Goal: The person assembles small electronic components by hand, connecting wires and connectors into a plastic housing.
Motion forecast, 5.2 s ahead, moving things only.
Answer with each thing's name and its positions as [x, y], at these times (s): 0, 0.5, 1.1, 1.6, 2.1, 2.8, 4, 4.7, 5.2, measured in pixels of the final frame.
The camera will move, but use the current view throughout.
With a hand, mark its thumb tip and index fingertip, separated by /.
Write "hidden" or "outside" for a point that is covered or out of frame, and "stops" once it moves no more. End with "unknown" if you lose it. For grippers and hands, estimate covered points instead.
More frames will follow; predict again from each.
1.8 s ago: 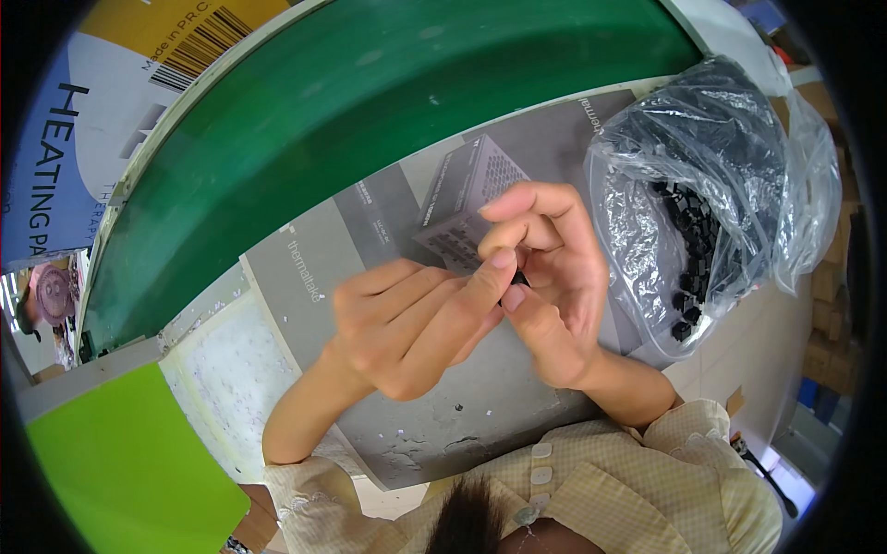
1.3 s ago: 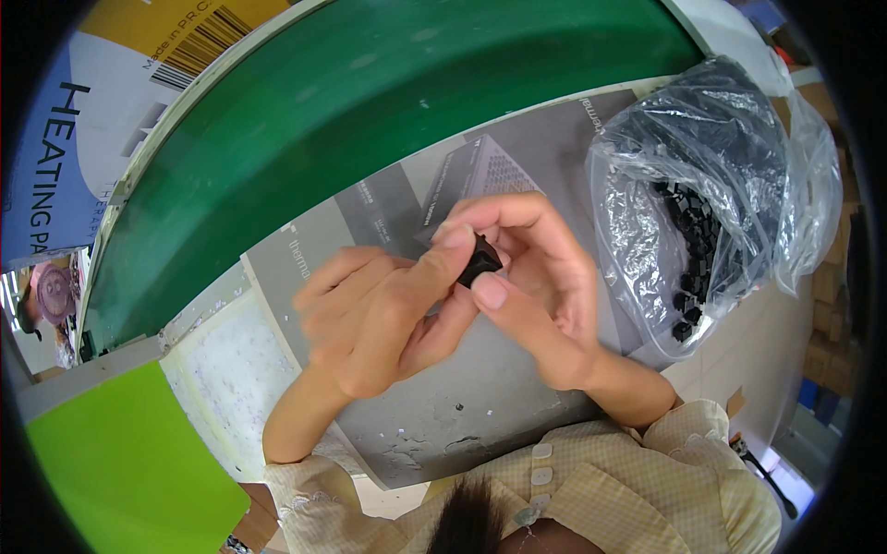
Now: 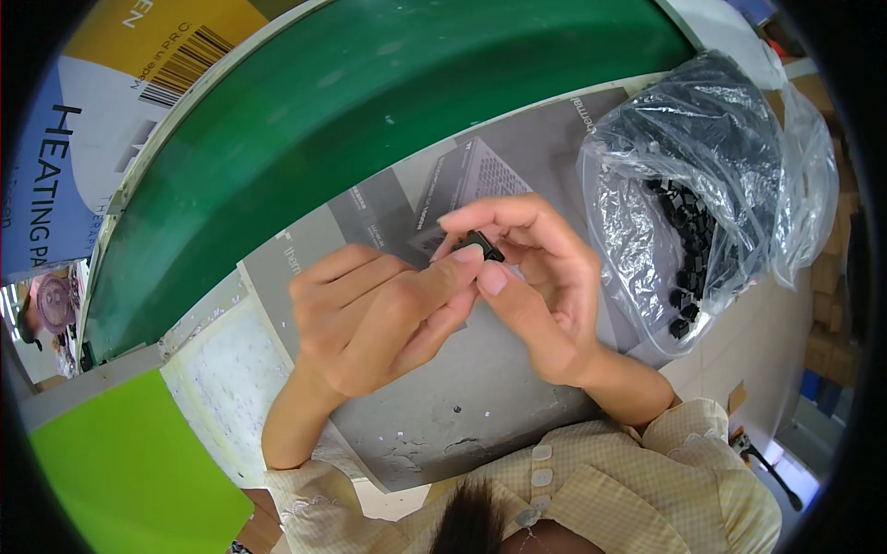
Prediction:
small black plastic connector housing: [481, 249] [491, 253] [476, 239] [493, 238] [480, 228] [474, 237] [506, 245] [509, 252] [537, 247]
left hand: [460, 272]/[460, 259] [458, 267]/[471, 264] [460, 257]/[435, 215] [451, 263]/[450, 249] [446, 252]/[460, 233] [436, 253]/[437, 247] [465, 272]/[469, 254] [444, 268]/[482, 253] [434, 251]/[485, 244]
right hand: [476, 274]/[456, 224] [486, 272]/[468, 228] [479, 280]/[462, 186] [495, 274]/[490, 185] [485, 255]/[468, 196] [473, 264]/[458, 205] [501, 279]/[483, 204] [499, 282]/[492, 204] [522, 274]/[520, 192]

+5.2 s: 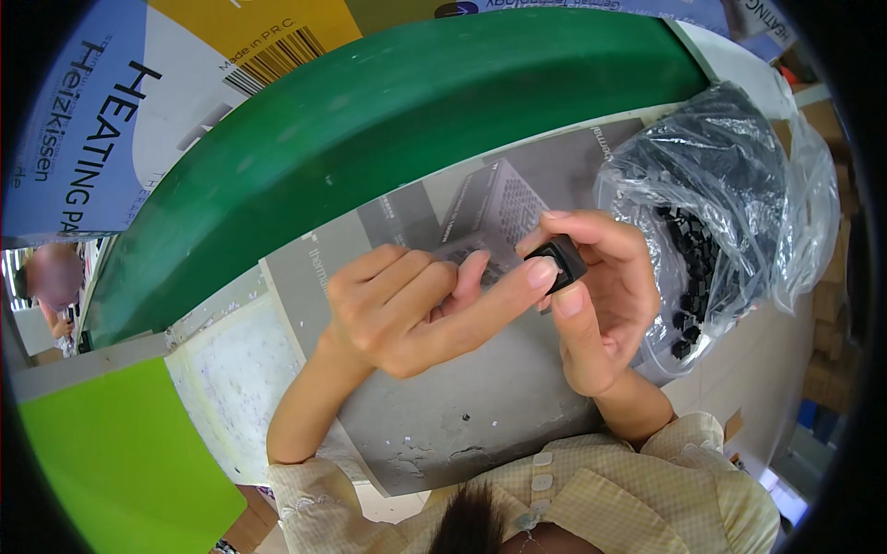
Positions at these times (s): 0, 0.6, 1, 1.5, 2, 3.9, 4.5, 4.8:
small black plastic connector housing: [559, 263] [543, 268] [528, 269] [520, 264] [518, 253] [531, 249] [524, 283] [522, 292]
left hand: [460, 262]/[513, 258] [460, 271]/[500, 262] [453, 283]/[494, 272] [455, 275]/[487, 269] [458, 253]/[495, 264] [438, 260]/[505, 254] [397, 235]/[484, 232] [405, 239]/[484, 242]
right hand: [545, 287]/[548, 213] [534, 293]/[534, 223] [523, 291]/[523, 228] [517, 287]/[515, 228] [515, 273]/[510, 221] [533, 270]/[519, 207] [523, 303]/[522, 233] [518, 308]/[533, 238]

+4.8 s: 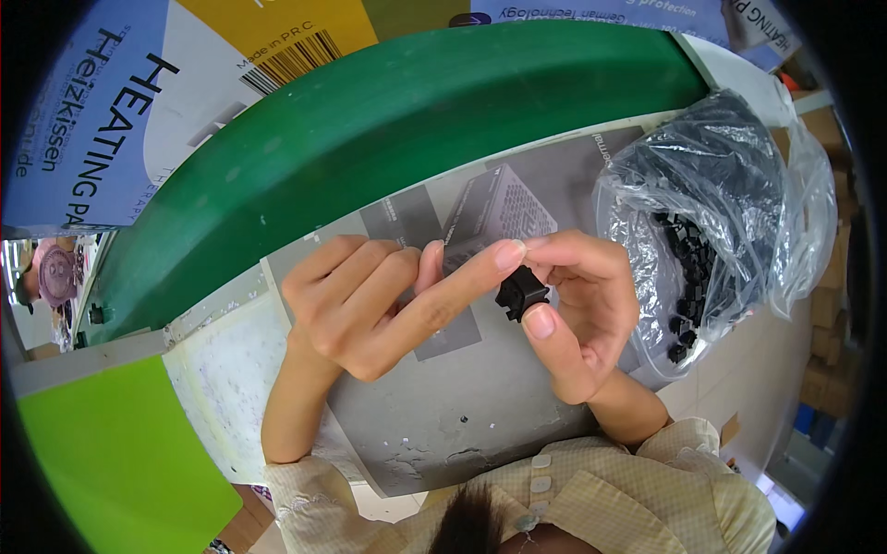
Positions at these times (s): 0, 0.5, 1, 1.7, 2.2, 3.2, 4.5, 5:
small black plastic connector housing: [523, 294] [522, 299] [520, 304] [521, 305] [497, 343] [491, 400] [479, 409] [543, 298]
left hand: [409, 241]/[486, 245] [400, 240]/[503, 247] [401, 240]/[499, 240] [420, 251]/[488, 243] [424, 246]/[493, 227] [463, 307]/[519, 300] [437, 328]/[497, 335] [433, 287]/[508, 237]
right hand: [518, 310]/[533, 242] [517, 316]/[540, 245] [512, 326]/[532, 252] [513, 327]/[537, 248] [500, 357]/[502, 273] [505, 409]/[449, 247] [490, 420]/[441, 256] [553, 320]/[557, 177]

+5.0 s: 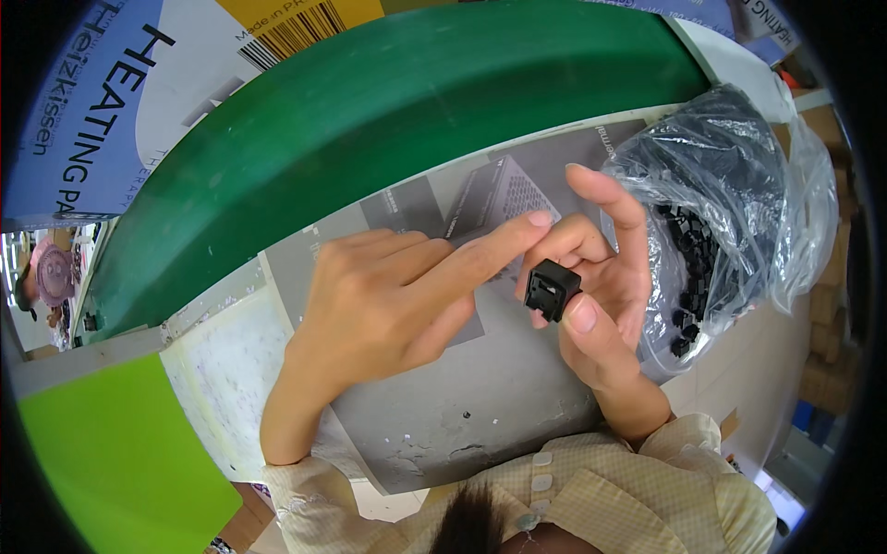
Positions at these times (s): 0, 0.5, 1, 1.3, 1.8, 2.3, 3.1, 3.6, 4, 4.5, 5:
small black plastic connector housing: [552, 289] [499, 316] [482, 280] [379, 213] [432, 288] [459, 316] [496, 356] [485, 357] [477, 358] [451, 293] [503, 279]
left hand: [436, 278]/[514, 227] [474, 313]/[526, 262] [449, 289]/[512, 224] [391, 224]/[393, 152] [418, 278]/[437, 215] [449, 324]/[541, 269] [448, 347]/[521, 284] [461, 355]/[508, 289] [466, 365]/[504, 294] [465, 315]/[478, 245] [463, 305]/[492, 234]
right hand: [563, 311]/[565, 165] [494, 336]/[542, 182] [519, 371]/[614, 168] [536, 399]/[601, 146] [673, 386]/[607, 145] [693, 363]/[589, 145] [542, 441]/[596, 198] [630, 420]/[602, 182] [667, 386]/[597, 169] [523, 315]/[533, 200] [497, 312]/[517, 244]

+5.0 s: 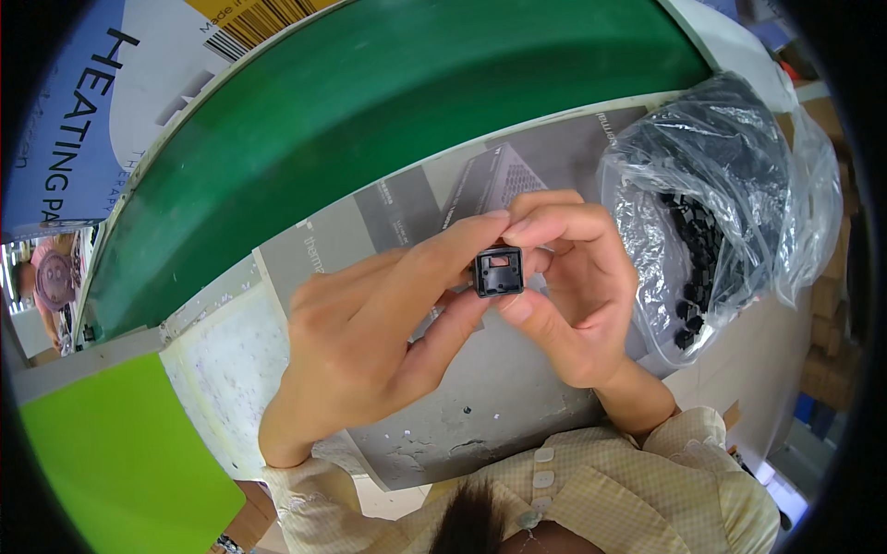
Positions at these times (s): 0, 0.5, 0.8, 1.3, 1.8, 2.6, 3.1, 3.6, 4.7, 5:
small black plastic connector housing: [499, 271] [520, 276] [509, 273] [510, 273] [517, 260] [499, 271] [509, 261] [518, 260] [513, 266] [477, 240]
left hand: [457, 300]/[485, 224] [458, 287]/[476, 235] [463, 289]/[478, 251] [462, 294]/[476, 288] [470, 295]/[495, 265] [462, 285]/[459, 278] [451, 281]/[474, 266] [467, 281]/[478, 280] [458, 286]/[481, 275] [453, 287]/[466, 263]
right hand: [493, 306]/[512, 234] [503, 311]/[542, 230] [498, 312]/[534, 233] [509, 309]/[526, 239] [505, 292]/[544, 196] [496, 303]/[517, 230] [506, 296]/[515, 222] [525, 296]/[530, 216] [505, 300]/[498, 229] [491, 275]/[485, 218]

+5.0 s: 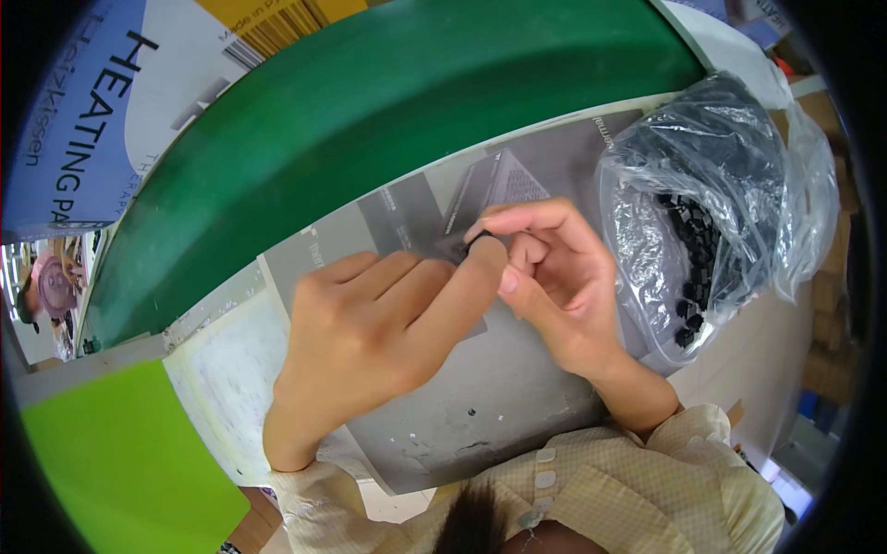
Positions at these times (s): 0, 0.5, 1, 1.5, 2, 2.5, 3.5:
small black plastic connector housing: [481, 242] [488, 247] [495, 251] [502, 254] [614, 244] [642, 254] [642, 254]
gray printed cardboard work mat: [485, 312] [485, 312] [485, 312] [485, 312] [485, 312] [496, 298] [484, 293]
left hand: [458, 289]/[471, 264] [432, 283]/[465, 251] [465, 274]/[471, 247] [463, 269]/[470, 245] [450, 216]/[440, 210] [431, 189]/[411, 167] [422, 188]/[386, 179]
right hand: [495, 275]/[488, 222] [480, 276]/[470, 230] [497, 264]/[481, 222] [498, 266]/[480, 220] [626, 263]/[627, 228] [689, 204]/[712, 169] [659, 216]/[700, 158]

